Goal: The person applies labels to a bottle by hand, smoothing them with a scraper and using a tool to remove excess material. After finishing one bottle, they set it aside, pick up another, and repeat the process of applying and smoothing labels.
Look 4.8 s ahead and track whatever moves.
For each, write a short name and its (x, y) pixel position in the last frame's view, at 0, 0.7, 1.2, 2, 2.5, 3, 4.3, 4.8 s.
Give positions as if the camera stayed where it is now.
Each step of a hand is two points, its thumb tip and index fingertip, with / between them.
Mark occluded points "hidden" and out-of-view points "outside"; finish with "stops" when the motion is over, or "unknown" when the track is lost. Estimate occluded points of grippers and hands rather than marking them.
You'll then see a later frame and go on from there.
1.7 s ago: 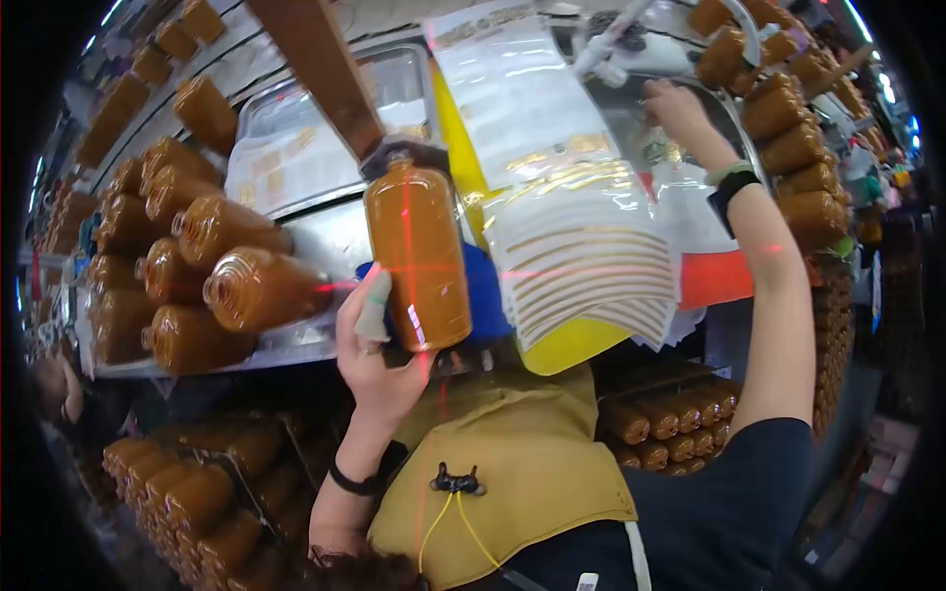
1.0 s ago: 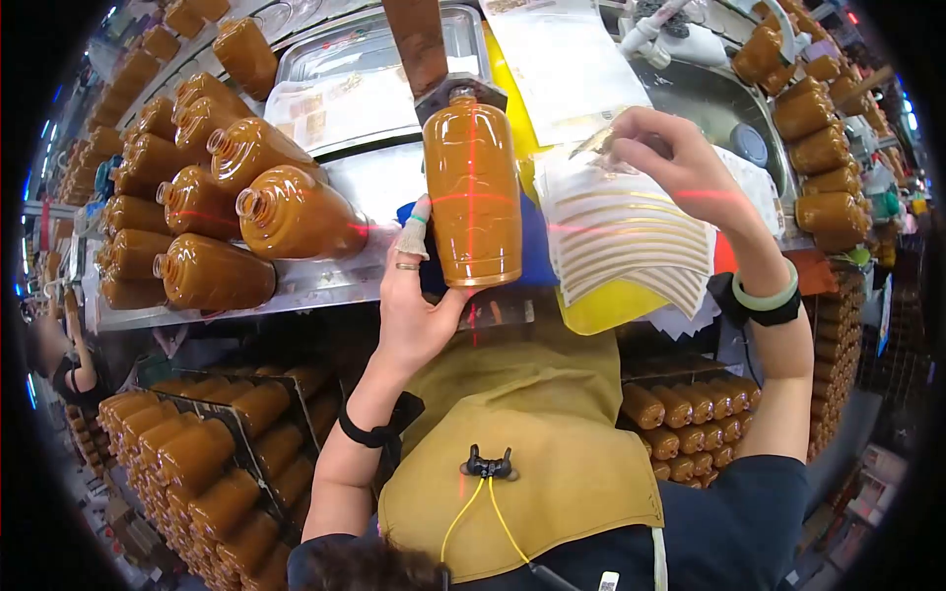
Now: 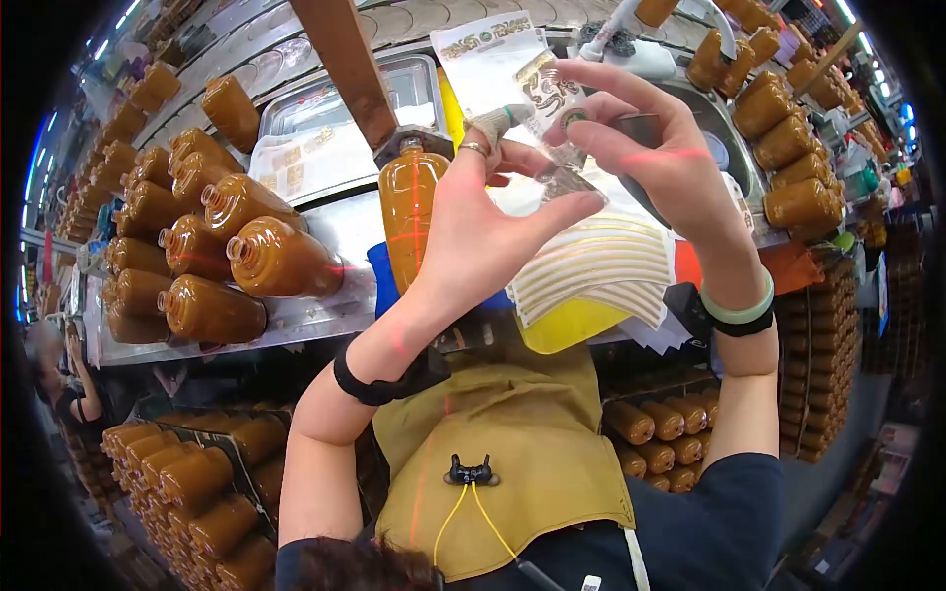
clear label with round green logo: (547, 92) (644, 69) (467, 271) (428, 277) stops
dark flat scraper card: (639, 148) (700, 102) (552, 233) (502, 254) (505, 258) (502, 256) (503, 255) (530, 236)
left hand: (584, 208)/(531, 126) (576, 165)/(527, 98) (453, 258)/(466, 215) (396, 276)/(378, 235) (391, 273)/(377, 247) (391, 271)/(378, 251) unknown
right hand: (578, 138)/(549, 75) (661, 75)/(651, 56) (489, 257)/(478, 248) (460, 267)/(472, 268) (469, 266)/(476, 271) (464, 267)/(472, 270) (467, 266)/(470, 271) (474, 269)/(503, 215)

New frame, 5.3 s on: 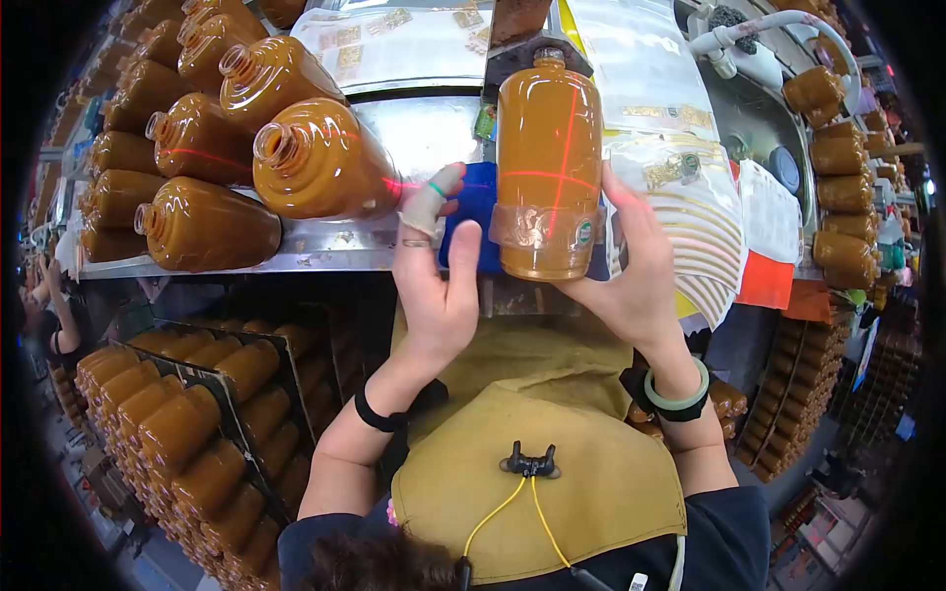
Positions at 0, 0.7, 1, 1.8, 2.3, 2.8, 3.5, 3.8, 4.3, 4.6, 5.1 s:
clear label with round green logo: (582, 233) (582, 232) (582, 233) (581, 232) (537, 231) (525, 228) (518, 228) (515, 227) (544, 228) (558, 231) (556, 228)
dark flat scraper card: hidden hidden hidden hidden (639, 236) (619, 235) (623, 237) (636, 218) (624, 232) (632, 224) (628, 243)
left hand: (468, 221)/(449, 170) (527, 213)/(499, 150) (550, 215)/(509, 150) (541, 295)/(502, 203) (537, 260)/(509, 185) (536, 260)/(515, 194) (536, 269)/(532, 206) (561, 267)/(573, 200) (553, 271)/(516, 153) (554, 294)/(493, 160) (550, 256)/(521, 184)
right hand: (552, 261)/(605, 166) (551, 264)/(603, 168) (550, 261)/(606, 164) (548, 265)/(602, 166) (564, 260)/(603, 167) (570, 228)/(604, 162) (573, 233)/(599, 164) (655, 207)/(635, 168) (641, 216)/(650, 182) (645, 212)/(650, 183) (621, 225)/(628, 198)

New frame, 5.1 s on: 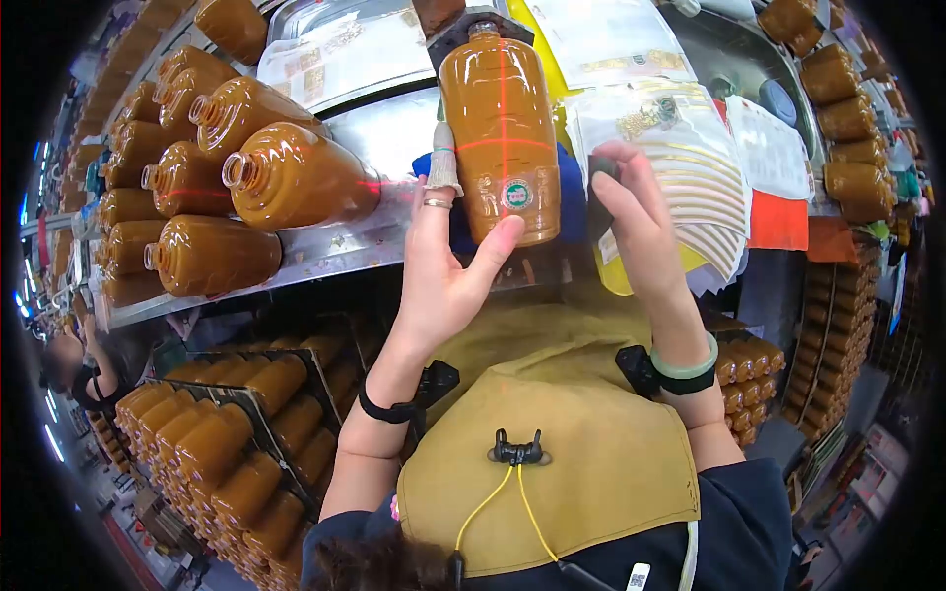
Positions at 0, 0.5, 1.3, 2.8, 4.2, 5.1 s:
dark flat scraper card: (600, 197) (597, 195) (596, 195) (570, 133) (625, 92) (526, 226)
left hand: (513, 222)/(476, 158) (435, 191)/(469, 152) (475, 218)/(443, 136) (534, 228)/(485, 153) (535, 239)/(532, 172) (503, 225)/(457, 157)
right hand: (588, 179)/(592, 150) (541, 221)/(559, 178) (543, 220)/(561, 178) (611, 146)/(612, 120) (624, 103)/(639, 77) (550, 265)/(519, 262)

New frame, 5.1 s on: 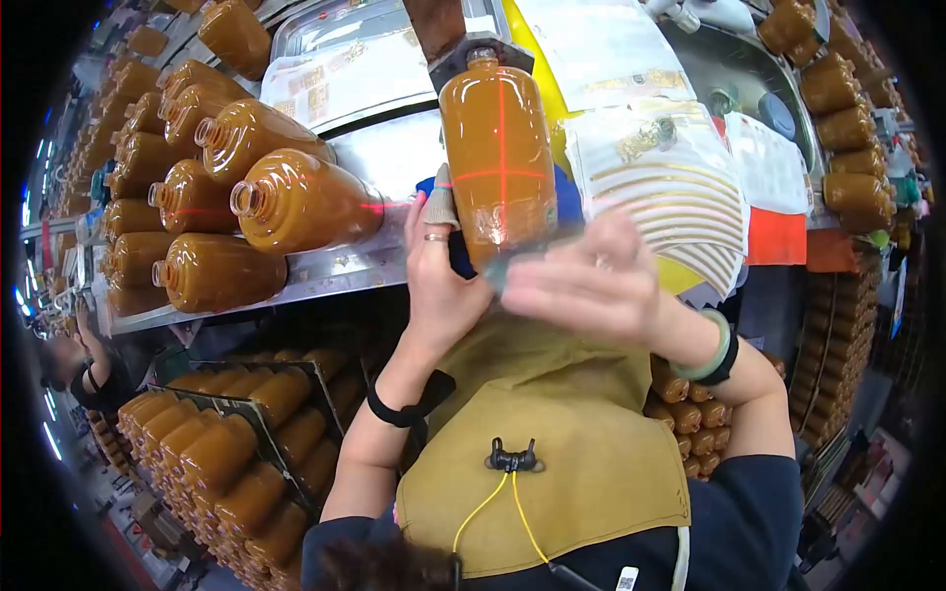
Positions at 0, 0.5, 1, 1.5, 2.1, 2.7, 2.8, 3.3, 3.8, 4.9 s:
clear label with round green logo: hidden hidden hidden hidden (525, 224) (522, 224) (526, 225) (503, 228) (505, 230) (515, 223)
clear label with gold characters and red seal: hidden hidden hidden hidden hidden hidden hidden hidden (782, 121) (515, 136)
dark flat scraper card: (525, 254) (550, 179) (498, 254) (490, 244) (574, 252) (657, 207) (686, 210) hidden hidden (563, 102)
left hand: (504, 249)/(458, 182) (508, 253)/(476, 193) (521, 249)/(446, 172) (515, 250)/(435, 179) (498, 255)/(508, 214) (521, 258)/(441, 179) (512, 254)/(462, 166) (510, 258)/(455, 170) (505, 254)/(459, 168) (524, 190)/(447, 104)
right hand: (548, 291)/(518, 290) (568, 186)/(565, 162) (536, 267)/(519, 268) (519, 246)/(513, 220) (587, 231)/(595, 206) (635, 205)/(634, 179) (636, 209)/(647, 191) (809, 176)/(812, 177) (790, 118)/(790, 116) (525, 119)/(506, 80)

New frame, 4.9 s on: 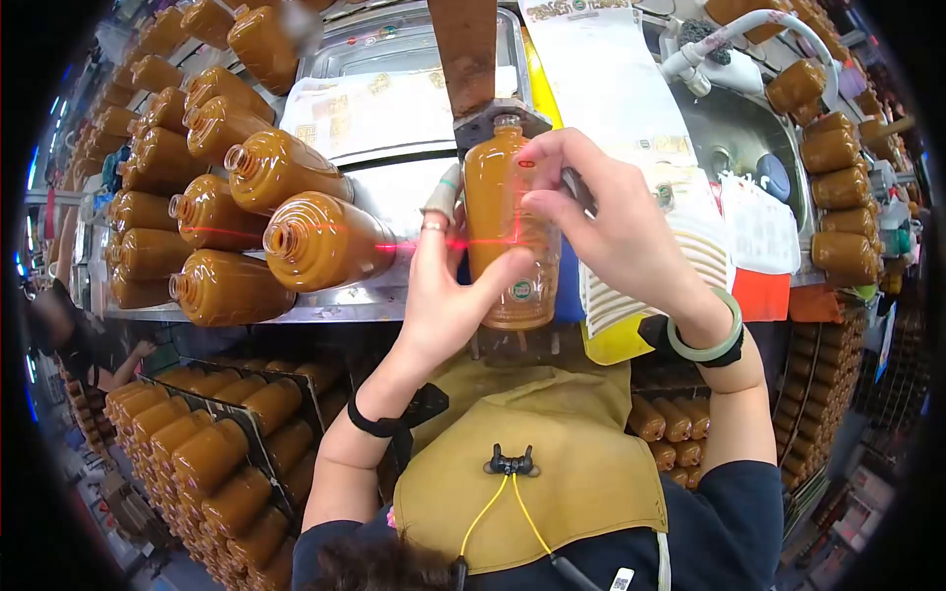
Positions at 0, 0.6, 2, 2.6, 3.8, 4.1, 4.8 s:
dark flat scraper card: (576, 188) (576, 160) (591, 220) (585, 208) (586, 211) (585, 210) (585, 193)
left hand: (533, 264)/(471, 169) (529, 242)/(475, 167) (530, 236)/(477, 160) (504, 196)/(471, 149) (529, 246)/(473, 166) (505, 204)/(469, 155) (523, 215)/(481, 156)
right hand: (541, 199)/(529, 162) (516, 162)/(526, 138) (537, 233)/(552, 162) (526, 206)/(549, 157) (527, 210)/(548, 157) (529, 207)/(546, 159) (568, 183)/(580, 135)

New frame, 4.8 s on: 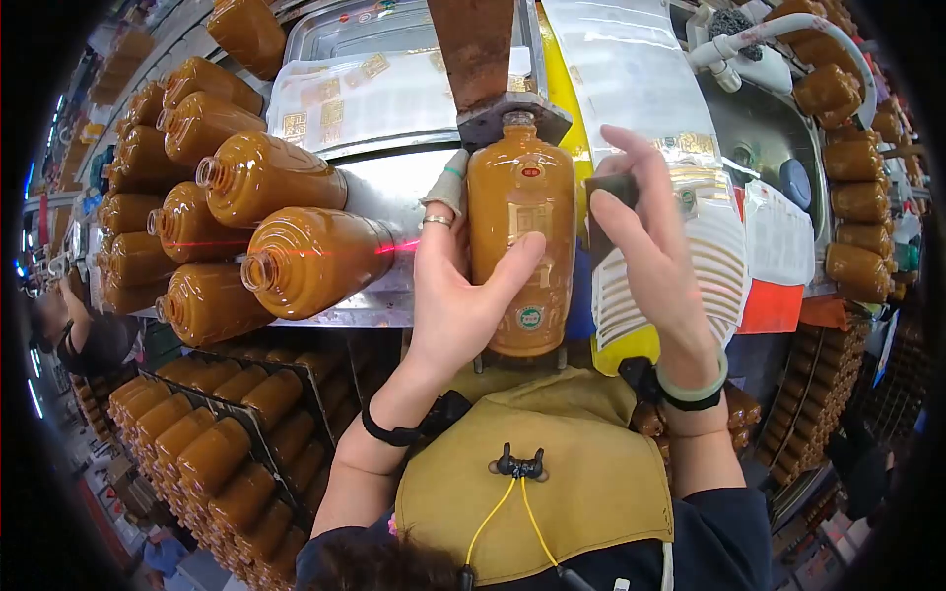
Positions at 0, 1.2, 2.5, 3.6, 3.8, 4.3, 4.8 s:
dark flat scraper card: (609, 211) (547, 227) (585, 209) (596, 226) (623, 196) (601, 246) (632, 187)
left hand: (538, 239)/(489, 161) (510, 264)/(456, 179) (517, 257)/(483, 178) (512, 254)/(499, 185) (513, 257)/(496, 187) (517, 254)/(501, 199) (431, 218)/(462, 167)
right hand: (590, 200)/(606, 139) (600, 239)/(570, 217) (616, 216)/(604, 198) (599, 218)/(624, 173) (623, 198)/(633, 160) (540, 262)/(576, 226) (593, 214)/(581, 188)

